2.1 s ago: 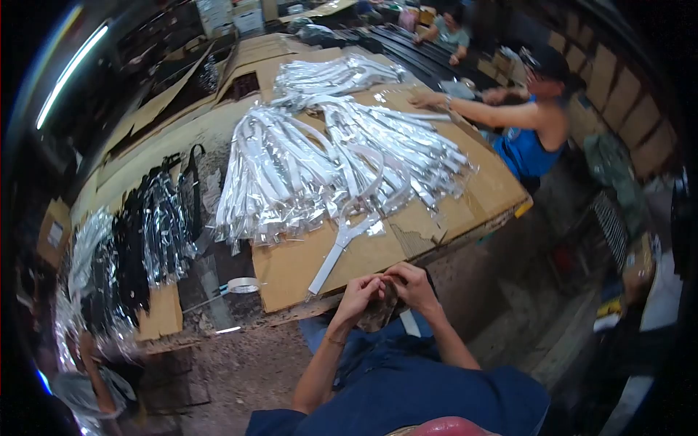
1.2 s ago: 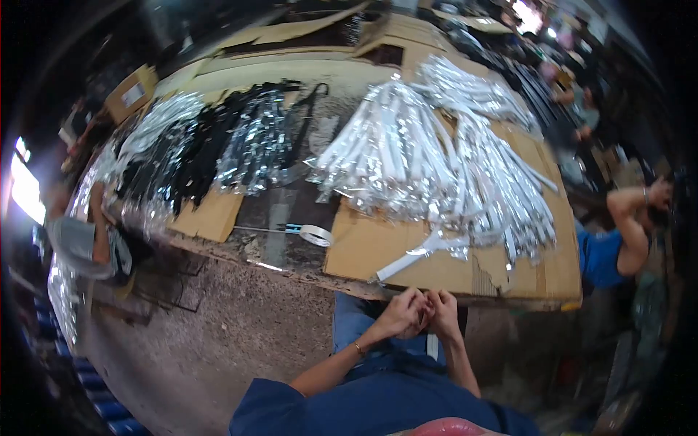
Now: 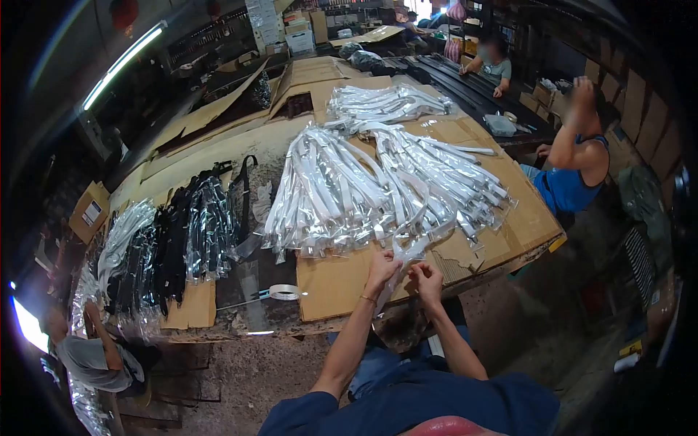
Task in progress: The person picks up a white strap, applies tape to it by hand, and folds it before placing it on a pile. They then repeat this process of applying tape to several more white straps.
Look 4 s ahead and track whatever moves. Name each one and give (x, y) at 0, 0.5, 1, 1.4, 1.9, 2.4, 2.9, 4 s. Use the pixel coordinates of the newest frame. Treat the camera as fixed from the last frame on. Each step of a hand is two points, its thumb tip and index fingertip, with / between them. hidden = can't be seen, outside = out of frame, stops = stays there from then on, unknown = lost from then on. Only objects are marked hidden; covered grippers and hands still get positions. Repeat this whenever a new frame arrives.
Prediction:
white Y-shaped strap: (401, 257) (404, 251) (435, 234) (452, 200) (461, 110) (334, 87) (317, 93) hidden
left hand: (400, 261)/(398, 260) (401, 257)/(398, 248) (424, 224)/(430, 214) (428, 209)/(424, 201) (357, 245)/(355, 239) (337, 275)/(337, 279) stops
right hand: (413, 265)/(413, 268) (423, 277)/(424, 276) (434, 251)/(443, 233) (437, 198)/(443, 184) (466, 97)/(462, 88) (322, 28)/(326, 29) (308, 58)/(318, 61) (478, 247)/(478, 245)

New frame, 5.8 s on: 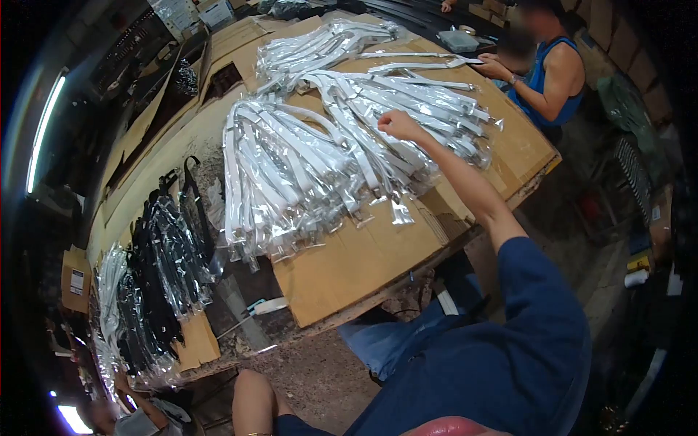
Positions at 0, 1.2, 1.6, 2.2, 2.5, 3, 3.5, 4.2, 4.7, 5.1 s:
white Y-shaped strap: hidden hidden (414, 165) (425, 161) (421, 190) (393, 204) (393, 231) (374, 220) (369, 238) (371, 244)

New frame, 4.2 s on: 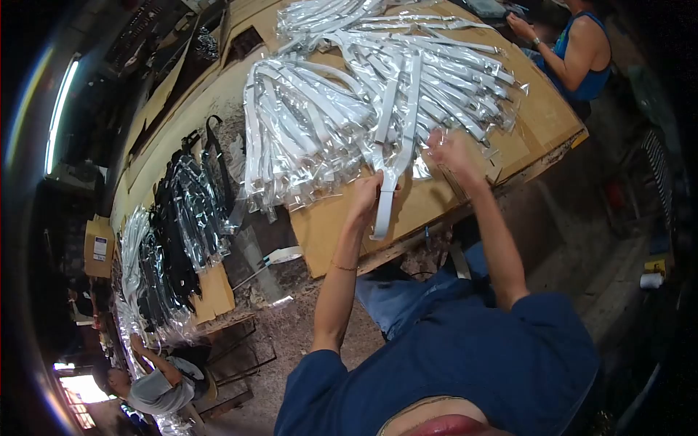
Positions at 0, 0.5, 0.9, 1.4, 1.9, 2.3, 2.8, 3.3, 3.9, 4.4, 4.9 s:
white Y-shaped strap: (390, 171) (384, 188) (386, 195) (384, 198) (385, 197) (387, 196) (386, 197) (387, 195) (389, 197) stops
clear plastic sleeve: hidden hidden (274, 274) (274, 274) (286, 286) (264, 263) (239, 249) (249, 281) (367, 287) (383, 279) (393, 279)
left hand: (386, 173)/(393, 181) (370, 182)/(370, 192) (290, 305)/(261, 304) (272, 316)/(266, 313) (281, 314)/(276, 309) (254, 292)/(252, 289) (207, 260)/(212, 258) (218, 306)/(223, 304) (355, 288)/(359, 290) (370, 279)/(367, 279) (385, 276)/(377, 278)
right hand: (431, 134)/(429, 135) (372, 243)/(368, 243) (374, 232)/(373, 230) (375, 232)/(373, 230) (376, 233)/(376, 230) (377, 232)/(376, 229) (376, 234)/(375, 231) (376, 233)/(375, 232) (383, 228)/(377, 229) (376, 256)/(372, 231) (381, 258)/(377, 228)

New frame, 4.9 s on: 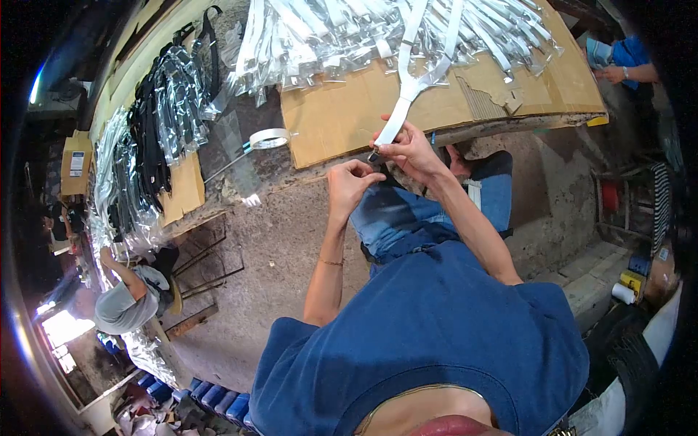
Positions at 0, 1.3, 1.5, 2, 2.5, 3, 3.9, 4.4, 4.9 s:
clear plastic sleeve: (383, 187) (386, 182) (384, 177) (386, 189) (386, 178) (391, 157) (397, 145) (399, 141) (398, 139)
left hand: (380, 175)/(371, 176) (384, 162)/(384, 155) (386, 159)/(385, 150) (395, 171)/(389, 154) (397, 152)/(389, 141) (402, 130)/(390, 121) (404, 117)/(390, 106) (404, 108)/(394, 100) (396, 92)/(392, 91)
right hand: (382, 149)/(382, 118) (389, 139)/(384, 139) (389, 136)/(384, 139) (402, 126)/(398, 122) (411, 118)/(403, 122) (417, 99)/(407, 102) (417, 87)/(412, 91) (412, 97)/(412, 93) (412, 103)/(417, 84)

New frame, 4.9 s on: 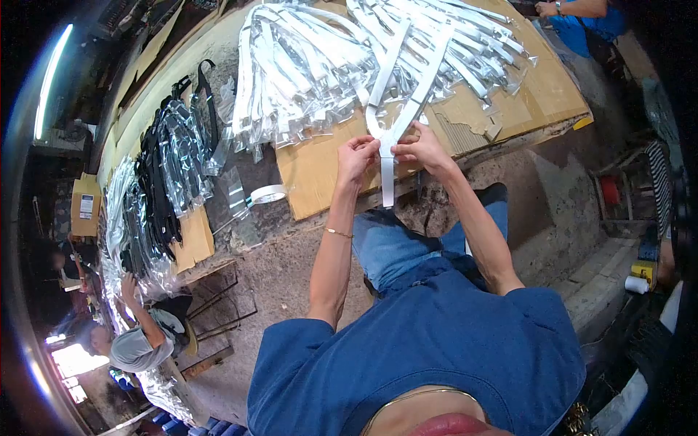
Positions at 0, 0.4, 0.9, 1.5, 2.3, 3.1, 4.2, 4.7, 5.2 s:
white Y-shaped strap: (387, 140) (390, 133) (391, 129) (393, 115) (392, 102) stops
roll of clear tape: (268, 194) (268, 194) (268, 194) (268, 194) (268, 194) (271, 202) (413, 223) (409, 212) (410, 210)
clear plastic sleeve: (387, 182) (391, 179) (379, 180) (391, 169) (371, 163) (366, 156) stops
left hand: (378, 141)/(375, 139) (382, 138)/(379, 134) (383, 129)/(378, 124) (386, 114)/(380, 111) (377, 122)/(374, 120) (278, 201)/(269, 198) (416, 224)/(409, 240) (417, 207)/(418, 203) (418, 204)/(419, 200)
right hand: (393, 149)/(396, 130) (396, 136)/(401, 126) (396, 123)/(398, 123) (402, 116)/(407, 113) (404, 163)/(404, 158) (294, 189)/(294, 184) (423, 210)/(424, 205) (422, 192)/(423, 187) (422, 190)/(420, 184)

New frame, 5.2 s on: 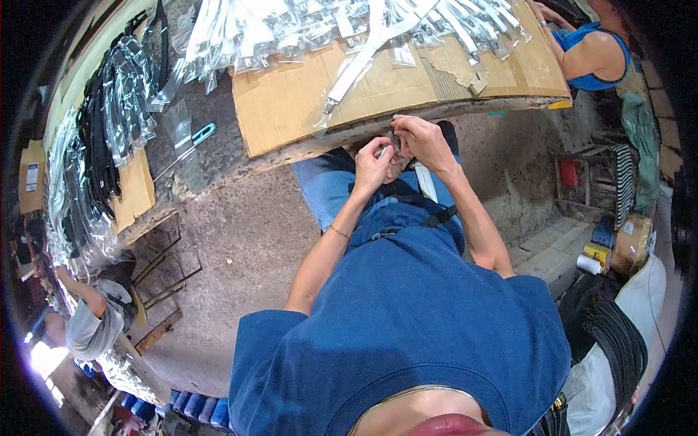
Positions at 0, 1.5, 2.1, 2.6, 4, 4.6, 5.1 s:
roll of clear tape: (384, 152) (355, 154) (226, 128) (210, 123) (227, 138) stops
clear plastic sleeve: (341, 88) (341, 88) (341, 88) (341, 88) hidden (355, 90) (358, 89)
left hand: (393, 146)/(393, 143) (363, 150)/(350, 126) (243, 112)/(227, 126) (252, 111)/(238, 111) (372, 37)/(367, 26) stops
right hand: (401, 131)/(400, 124) (365, 135)/(378, 87) (250, 101)/(273, 70) (257, 104)/(267, 70) (398, 19)/(393, 4) (404, 18)/(398, 14) (403, 18)/(399, 18)

